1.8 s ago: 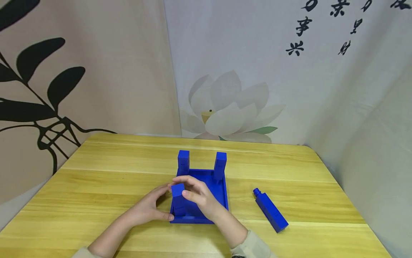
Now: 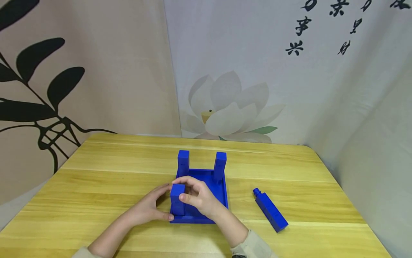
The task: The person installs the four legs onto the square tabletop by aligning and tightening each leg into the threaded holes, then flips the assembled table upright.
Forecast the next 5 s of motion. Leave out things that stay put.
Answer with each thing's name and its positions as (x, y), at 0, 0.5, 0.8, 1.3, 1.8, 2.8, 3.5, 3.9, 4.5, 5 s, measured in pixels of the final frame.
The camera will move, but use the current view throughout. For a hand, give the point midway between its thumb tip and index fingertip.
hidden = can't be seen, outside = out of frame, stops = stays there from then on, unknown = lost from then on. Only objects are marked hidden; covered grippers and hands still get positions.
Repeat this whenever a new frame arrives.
blue square table leg: (271, 211) (271, 211) (271, 211) (271, 211) (271, 211) (270, 210) (269, 208) (268, 207) (269, 205) (269, 203)
right hand: (172, 189) (173, 188) (181, 189) (207, 192) (232, 197) (266, 202) (263, 206) (265, 206) (267, 203) (267, 200)

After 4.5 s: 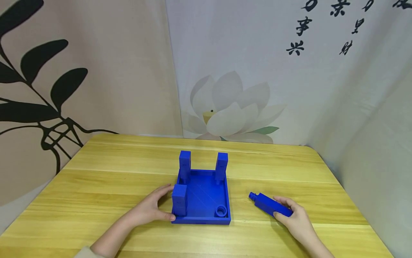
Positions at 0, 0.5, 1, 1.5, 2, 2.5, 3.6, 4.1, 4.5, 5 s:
blue square table leg: (271, 206) (270, 204) (268, 200) (268, 195) (255, 186) (247, 185) (230, 192) (228, 195) (226, 197) (225, 198)
right hand: (268, 204) (269, 201) (269, 197) (267, 188) (258, 177) (246, 175) (227, 181) (223, 184) (221, 186) (219, 188)

